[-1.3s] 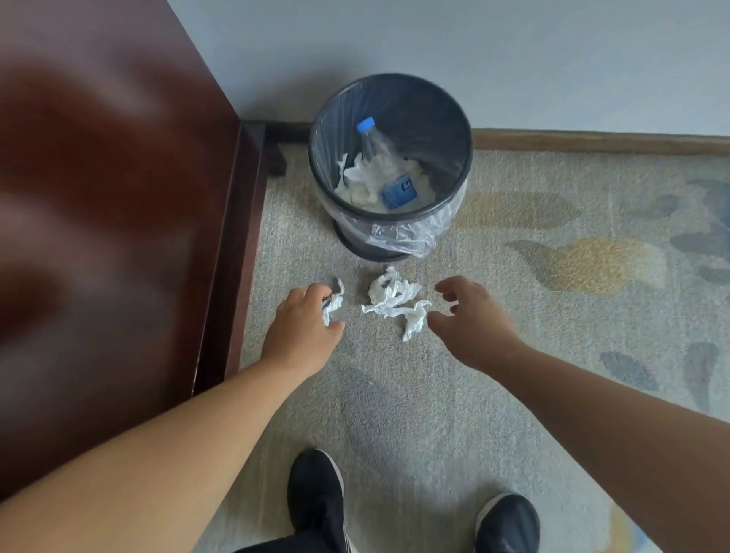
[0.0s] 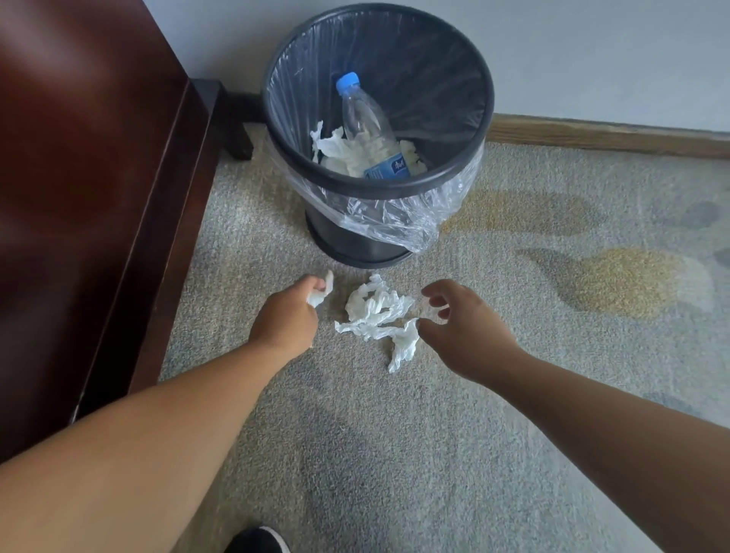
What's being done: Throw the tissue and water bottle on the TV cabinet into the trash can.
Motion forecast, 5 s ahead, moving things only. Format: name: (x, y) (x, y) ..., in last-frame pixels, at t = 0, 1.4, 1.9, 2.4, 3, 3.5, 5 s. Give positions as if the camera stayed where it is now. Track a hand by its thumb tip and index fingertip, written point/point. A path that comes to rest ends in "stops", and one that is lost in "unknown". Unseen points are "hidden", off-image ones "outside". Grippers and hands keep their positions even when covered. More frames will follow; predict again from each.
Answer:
small crumpled white tissue: (321, 292) (308, 275) (301, 282) (304, 278) (309, 282) (306, 284) (305, 286)
crumpled white tissue: (374, 301) (335, 268) (328, 291) (333, 295) (336, 302) (333, 305) (329, 307)
small white tissue piece: (399, 307) (399, 307) (399, 307) (399, 307) (388, 319) (395, 319) hidden
curved white tissue strip: (355, 311) (355, 311) (355, 311) (355, 311) (355, 311) (355, 311) (345, 341)
left hand: (303, 301)/(320, 288) (324, 285)/(333, 291) (314, 294)/(323, 280) (324, 286)/(322, 293) (324, 290)/(338, 291) (322, 291)/(334, 294) (323, 287)/(332, 294)
right hand: (414, 317)/(420, 287) (401, 336)/(407, 303) (386, 348)/(393, 316) (410, 333)/(406, 332) (373, 327)/(382, 304) (405, 319)/(400, 307) (371, 333)/(355, 314)

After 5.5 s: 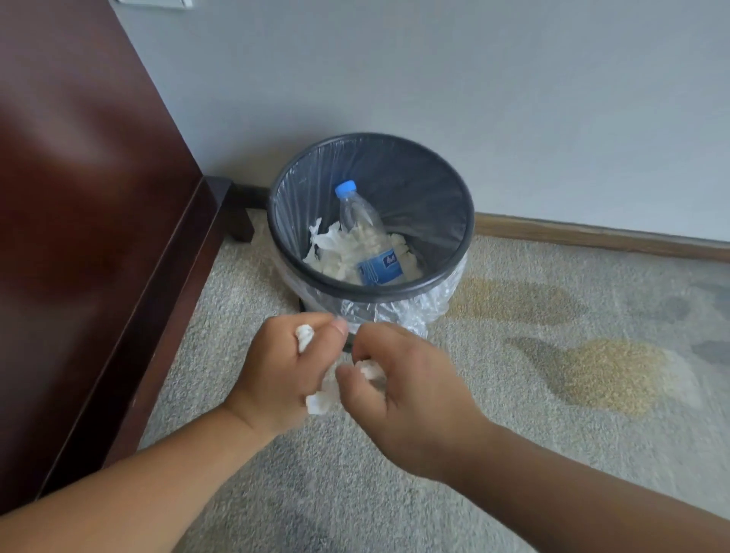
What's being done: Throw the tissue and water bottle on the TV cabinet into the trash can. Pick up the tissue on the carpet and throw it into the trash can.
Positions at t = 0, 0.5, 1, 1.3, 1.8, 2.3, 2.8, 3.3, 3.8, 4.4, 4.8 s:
small crumpled white tissue: (303, 336) (308, 157) hidden hidden hidden hidden hidden hidden hidden hidden hidden
crumpled white tissue: (327, 326) (340, 213) hidden hidden hidden hidden hidden hidden hidden hidden hidden
curved white tissue strip: (336, 390) (388, 189) hidden hidden hidden hidden hidden hidden hidden hidden hidden
left hand: (343, 323)/(325, 368) (347, 136)/(326, 178) (353, 158)/(333, 171) outside unknown
right hand: (342, 367)/(358, 374) (395, 183)/(401, 171) (423, 168)/(432, 152) outside unknown

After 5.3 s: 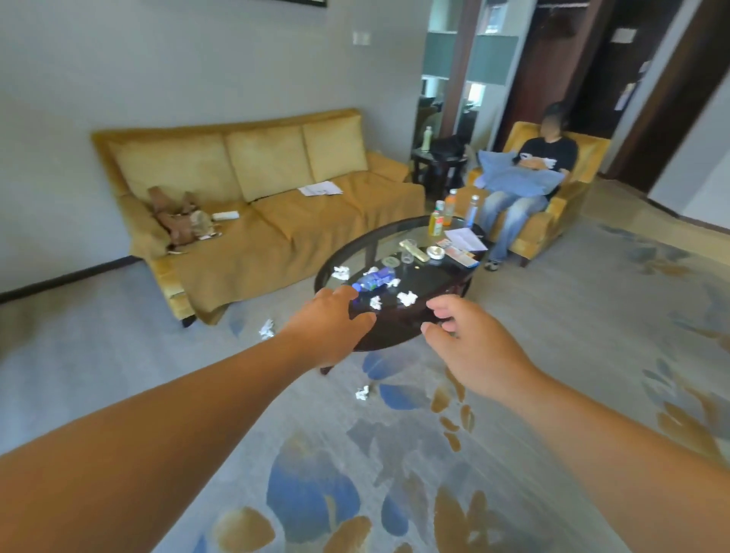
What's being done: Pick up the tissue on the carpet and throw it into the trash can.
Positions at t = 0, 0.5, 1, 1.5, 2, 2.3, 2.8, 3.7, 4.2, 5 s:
tiny white tissue shred: hidden (257, 370) (257, 370) (257, 370) (257, 370) (257, 370) (257, 370) (257, 370) (257, 370) (265, 348)
left hand: (371, 309)/(354, 287) (288, 277)/(267, 267) (219, 240)/(206, 233) (221, 221)/(211, 218) (222, 207)/(214, 205) (221, 206)/(219, 206) (236, 267)/(237, 267) (262, 348)/(264, 345) (258, 366)/(264, 365) (265, 348)/(265, 349)
right hand: (423, 320)/(425, 298) (350, 276)/(347, 262) (271, 233)/(272, 224) (259, 211)/(260, 206) (249, 199)/(250, 197) (244, 202)/(249, 200) (253, 265)/(259, 266) (274, 343)/(277, 342) (276, 351)/(280, 349) (275, 361)/(279, 348)

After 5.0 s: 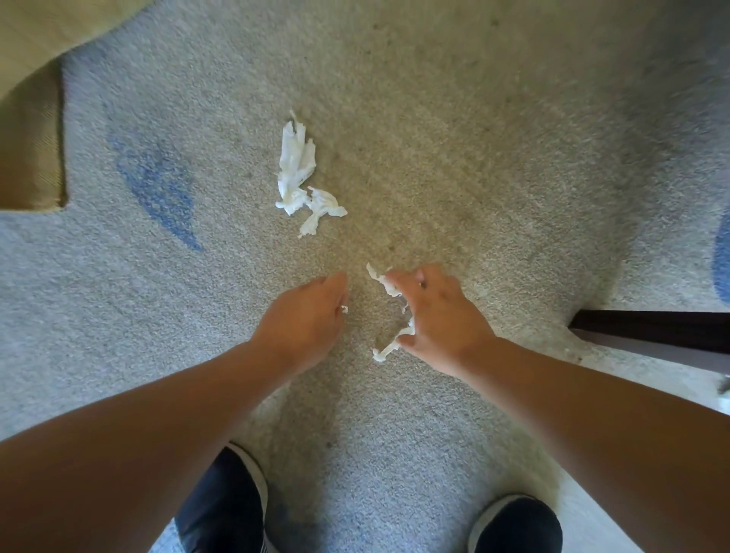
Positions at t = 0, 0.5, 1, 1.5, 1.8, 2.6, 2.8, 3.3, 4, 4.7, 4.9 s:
tiny white tissue shred: (344, 309) (352, 295) (359, 280) (361, 272) (378, 256) hidden hidden hidden hidden hidden hidden
thin shredded white tissue strip: (401, 314) (401, 309) (384, 296) (387, 284) (395, 264) (397, 240) (399, 235) (413, 279) (382, 240) (392, 234) (391, 232)
torn white tissue piece: (322, 209) (322, 209) (322, 209) (322, 209) (322, 209) (322, 209) (332, 208) (380, 241) (338, 243) (369, 207) (375, 209)
left hand: (337, 297)/(340, 303) (334, 268)/(343, 274) (358, 272)/(368, 272) (352, 265)/(362, 261) (370, 245)/(380, 247) (316, 220)/(322, 209) (315, 214)/(331, 190) (354, 242)/(366, 236) (325, 233)/(336, 234) (373, 207)/(374, 210) (383, 213)/(378, 201)
right hand: (396, 335)/(388, 273) (414, 299)/(406, 306) (384, 317)/(366, 266) (394, 273)/(385, 273) (404, 252)/(386, 249) (413, 243)/(390, 250) (410, 236)/(395, 245) (418, 225)/(403, 242) (389, 242)/(380, 232) (369, 214)/(358, 211) (379, 209)/(364, 207)

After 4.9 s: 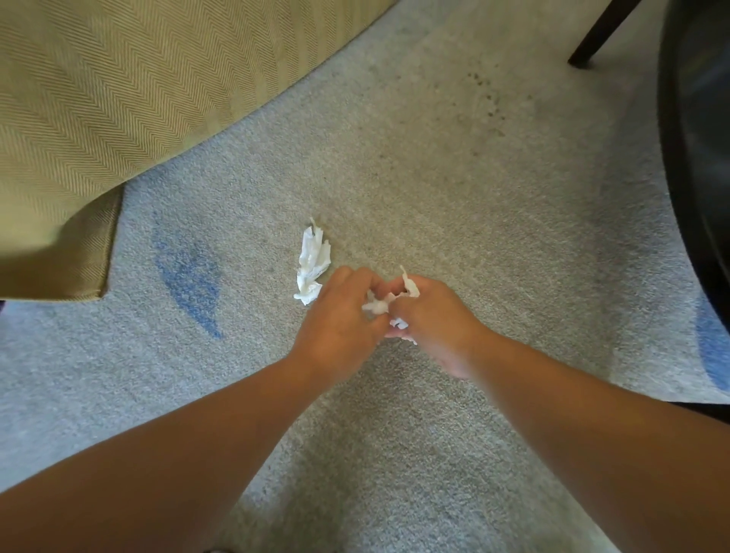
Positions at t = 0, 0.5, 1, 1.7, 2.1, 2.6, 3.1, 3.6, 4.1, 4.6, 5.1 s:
thin shredded white tissue strip: (399, 323) (421, 331) (416, 315) (445, 298) (580, 331) hidden hidden hidden hidden outside outside
long crumpled white tissue: (313, 263) (314, 260) (321, 282) (358, 268) (485, 301) hidden hidden hidden hidden hidden hidden
left hand: (393, 307)/(388, 297) (305, 291)/(302, 253) (303, 290)/(315, 280) (373, 256)/(353, 279) (397, 237)/(427, 241) unknown
right hand: (388, 302)/(375, 301) (407, 278)/(407, 321) (428, 316)/(401, 314) (446, 309)/(425, 305) (579, 335)/(528, 319) unknown

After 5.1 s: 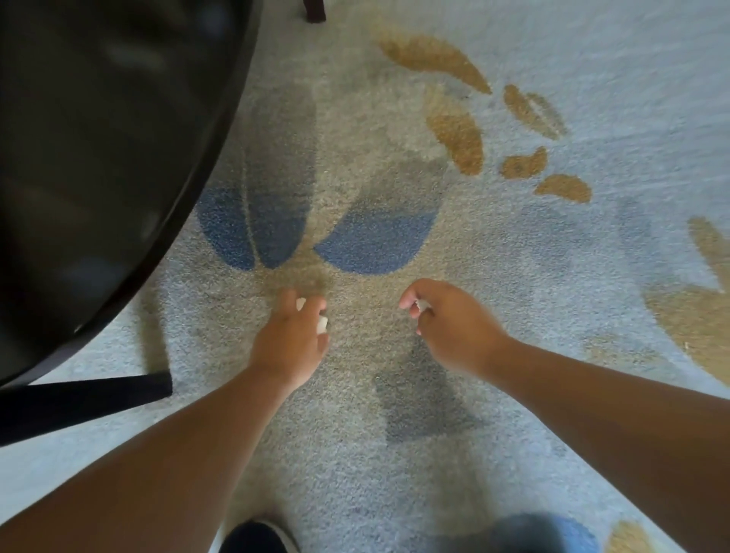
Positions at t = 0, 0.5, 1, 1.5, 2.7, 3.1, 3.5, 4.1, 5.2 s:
thin shredded white tissue strip: (422, 304) (417, 283) hidden hidden hidden hidden hidden hidden hidden
left hand: (329, 330)/(321, 304) (317, 308)/(323, 320) unknown
right hand: (432, 308)/(397, 306) (427, 291)/(390, 288) unknown

